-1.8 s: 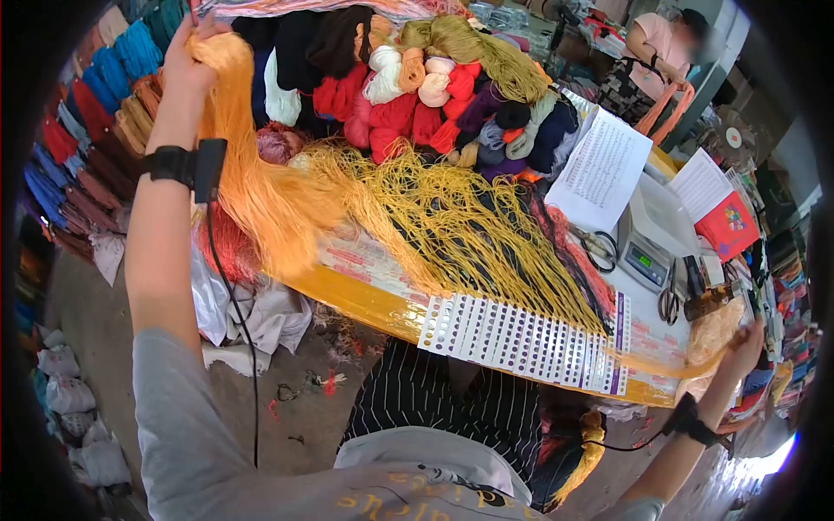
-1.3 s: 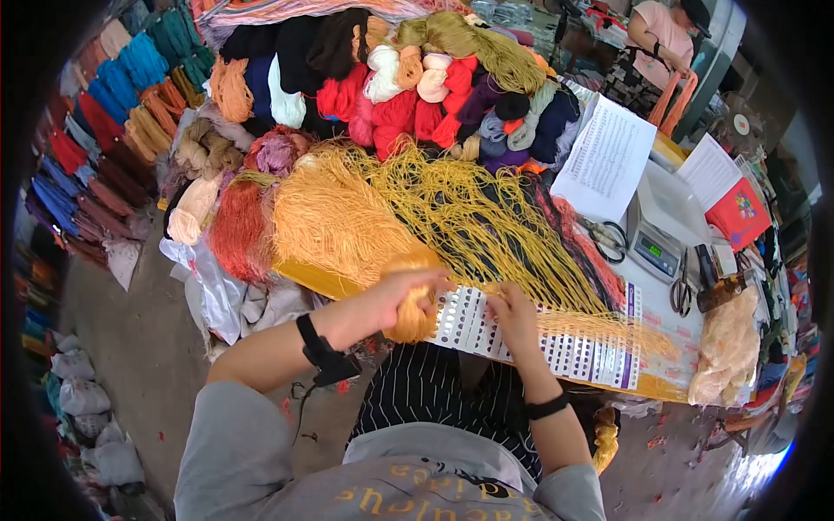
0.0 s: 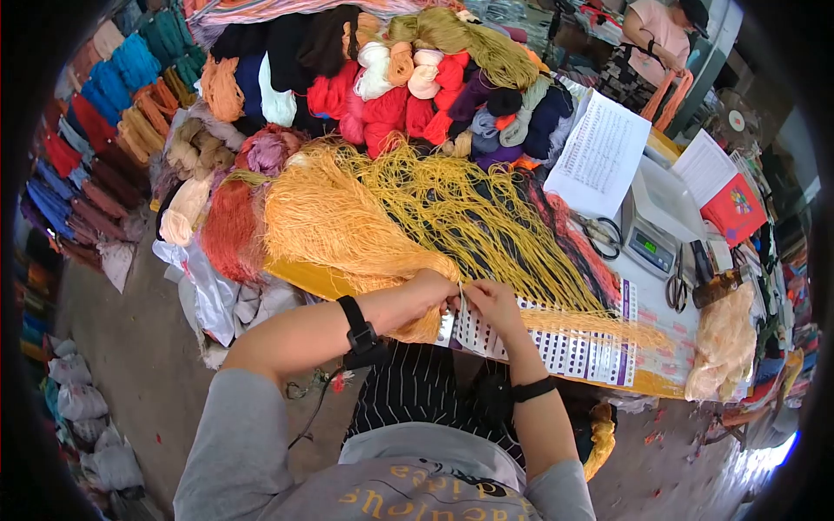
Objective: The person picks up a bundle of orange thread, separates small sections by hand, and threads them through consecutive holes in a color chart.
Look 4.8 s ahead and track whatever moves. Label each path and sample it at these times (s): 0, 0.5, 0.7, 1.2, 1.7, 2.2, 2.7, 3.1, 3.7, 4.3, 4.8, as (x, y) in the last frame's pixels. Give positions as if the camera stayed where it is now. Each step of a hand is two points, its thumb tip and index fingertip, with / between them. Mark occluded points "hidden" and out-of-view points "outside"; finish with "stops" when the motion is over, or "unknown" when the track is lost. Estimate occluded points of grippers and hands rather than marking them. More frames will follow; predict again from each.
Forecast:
bundle of orange thread: (352, 241) (350, 239) (350, 237) (360, 239) (362, 237) (365, 232) (365, 230) (367, 230) (368, 240) (377, 234) (352, 229)
thin section of orange thread: (573, 323) (573, 322) (573, 323) (565, 321) (569, 322) (556, 319) (559, 321) (559, 321) (560, 322) (545, 320) (429, 261)
left hand: (460, 290)/(459, 301) (460, 290)/(456, 300) (461, 291)/(456, 302) (445, 276)/(441, 289) (454, 281)/(446, 290) (417, 264)/(436, 262) (430, 266)/(450, 249) (442, 274)/(459, 254) (457, 300)/(455, 306) (440, 249)/(450, 256) (374, 218)/(375, 211)
right hand: (470, 287)/(469, 292) (471, 292)/(470, 287) (468, 293)/(467, 291) (466, 292)/(475, 284) (466, 293)/(474, 286) (468, 291)/(476, 286) (469, 294)/(471, 280) (470, 294)/(478, 279) (483, 286)/(487, 273) (479, 280)/(477, 280) (479, 280)/(479, 280)

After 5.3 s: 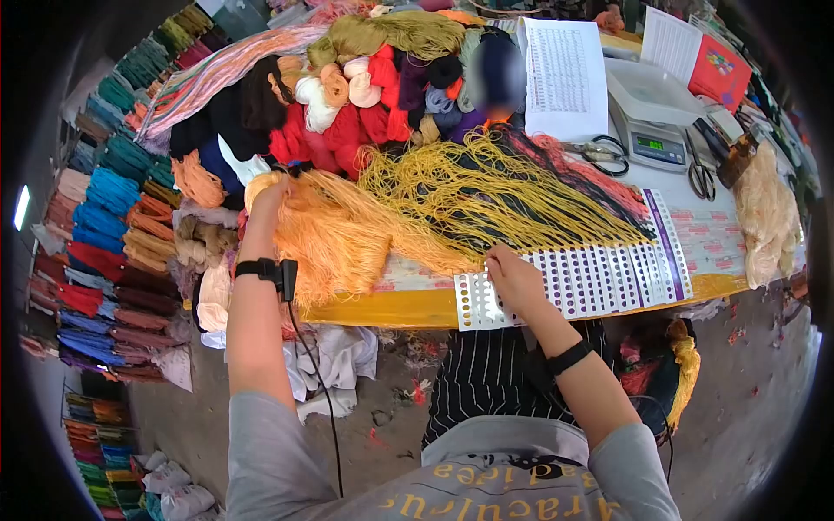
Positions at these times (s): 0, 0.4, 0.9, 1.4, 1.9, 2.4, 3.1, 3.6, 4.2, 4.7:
bundle of orange thread: (317, 234) (338, 253) (364, 258) (358, 250) (358, 250) (353, 251) (355, 256) (352, 251) (355, 256) (348, 251)
left hand: (286, 174)/(293, 183) (345, 233)/(364, 224) (454, 253)/(481, 252) (437, 237)/(462, 241) (438, 240)/(463, 243) (437, 236)/(462, 237) (456, 248)/(483, 249) (440, 238)/(465, 241) (460, 248)/(486, 253) (434, 236)/(459, 243)
right hand: (491, 260)/(493, 262) (482, 270)/(487, 260) (477, 274)/(476, 276) (504, 263)/(495, 282) (506, 263)/(497, 282) (485, 282)/(478, 304) (480, 270)/(478, 267) (482, 282)/(478, 294) (472, 274)/(472, 267) (478, 279)/(474, 294)

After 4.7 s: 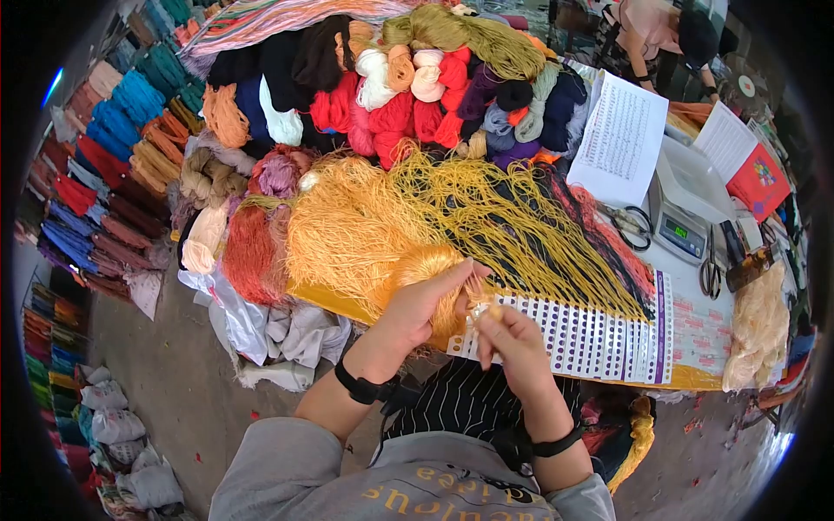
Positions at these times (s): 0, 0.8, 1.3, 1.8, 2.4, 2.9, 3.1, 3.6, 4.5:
bundle of orange thread: (370, 247) (373, 252) (369, 246) (366, 246) (364, 244) (362, 259) (367, 256) (296, 213) (382, 261)
white perforated color chart: (560, 339) (560, 339) (560, 339) (560, 339) (560, 339) (560, 339) (560, 339) (560, 339) (577, 335)
thin section of orange thread: hidden hidden (495, 290) (492, 290) (490, 291) (519, 270) (538, 267) (687, 343) (611, 330)
left hand: (464, 261)/(485, 275) (473, 276)/(499, 284) (457, 265)/(481, 270) (454, 262)/(478, 268) (445, 260)/(474, 269) (387, 223)/(395, 240) (312, 188)/(316, 193) (224, 124)/(245, 111) (498, 315)/(502, 316)
right hand: (493, 316)/(483, 329) (486, 306)/(483, 299) (507, 305)/(495, 307) (502, 306)/(490, 309) (497, 311)/(487, 317) (613, 286)/(603, 277) (712, 294)/(700, 280) (748, 269)/(740, 271) (519, 301)/(517, 303)

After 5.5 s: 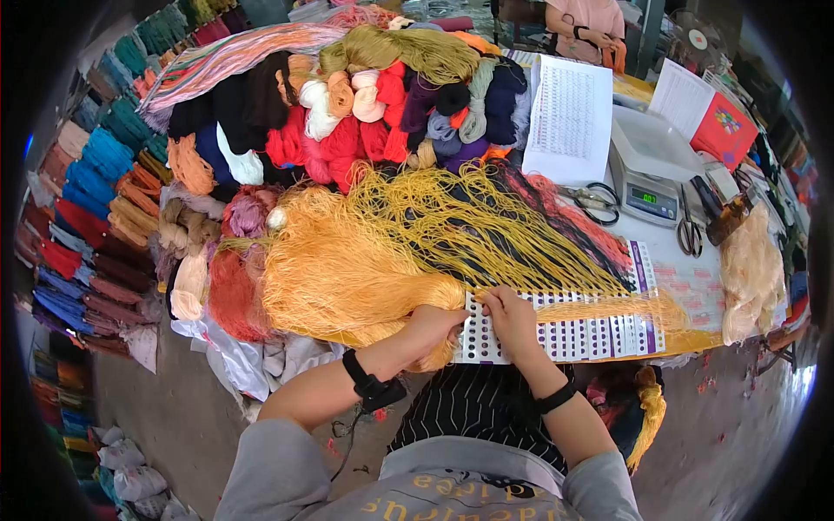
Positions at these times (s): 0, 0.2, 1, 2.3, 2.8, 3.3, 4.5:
bundle of orange thread: (354, 277) (354, 277) (355, 277) (356, 279) (356, 277) (357, 276) (339, 253)
thin section of orange thread: (589, 310) (588, 309) (587, 310) (585, 312) (583, 313) (572, 313) (418, 271)
left hand: (471, 313)/(465, 325) (466, 303)/(466, 315) (470, 303)/(467, 315) (444, 290)/(448, 301) (451, 293)/(452, 297) (433, 293)/(453, 283) (312, 180)/(327, 180)
right hand: (489, 296)/(490, 299) (485, 299)/(487, 300) (482, 307)/(484, 295) (479, 307)/(485, 299) (477, 306)/(485, 298) (485, 303)/(488, 294) (470, 317)/(483, 291)

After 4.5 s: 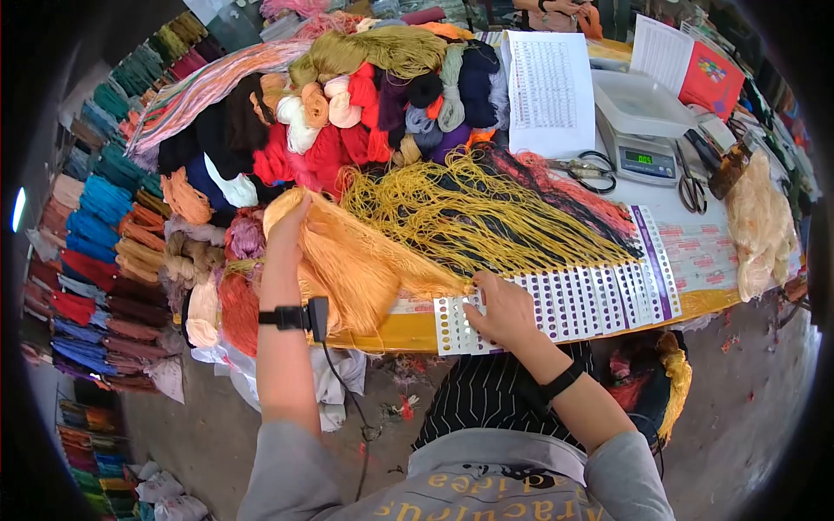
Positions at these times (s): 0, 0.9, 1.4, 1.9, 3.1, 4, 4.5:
bundle of orange thread: (336, 260) (365, 279) (362, 272) (362, 274) (356, 271) (358, 275) (354, 268)
left hand: (299, 194)/(314, 191) (462, 266)/(484, 264) (445, 255)/(465, 253) (446, 257)/(474, 268) (441, 256)/(459, 258) (455, 266)/(478, 268) (431, 252)/(453, 252)
right hand: (473, 306)/(483, 278) (482, 293)/(481, 291) (501, 288)/(492, 301) (513, 271)/(506, 281) (501, 281)/(491, 295) (472, 291)/(467, 286) (495, 286)/(483, 297)

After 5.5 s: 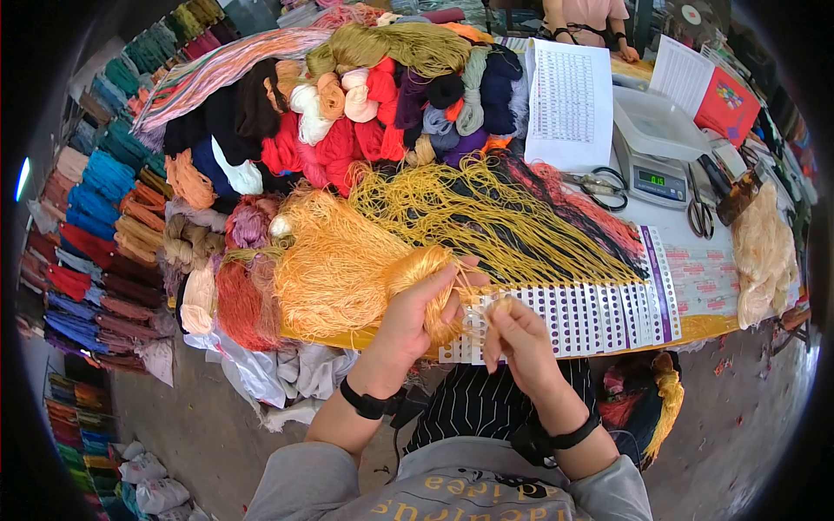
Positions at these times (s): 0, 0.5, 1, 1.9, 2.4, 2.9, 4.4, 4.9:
thin section of orange thread: hidden (495, 289) (495, 287) (500, 288) (494, 294) (493, 284) (619, 300) (619, 299)
left hand: (449, 265)/(471, 261) (458, 268)/(486, 275) (456, 269)/(481, 269) (462, 272)/(488, 274) (467, 278)/(497, 281) (449, 267)/(476, 270) (470, 308)/(482, 310) (492, 313)/(489, 315)
right hand: (501, 308)/(488, 323) (499, 298)/(490, 302) (497, 299)/(485, 297) (488, 300)/(481, 287) (477, 304)/(473, 294) (494, 297)/(484, 301) (509, 296)/(508, 296) (512, 290)/(514, 294)

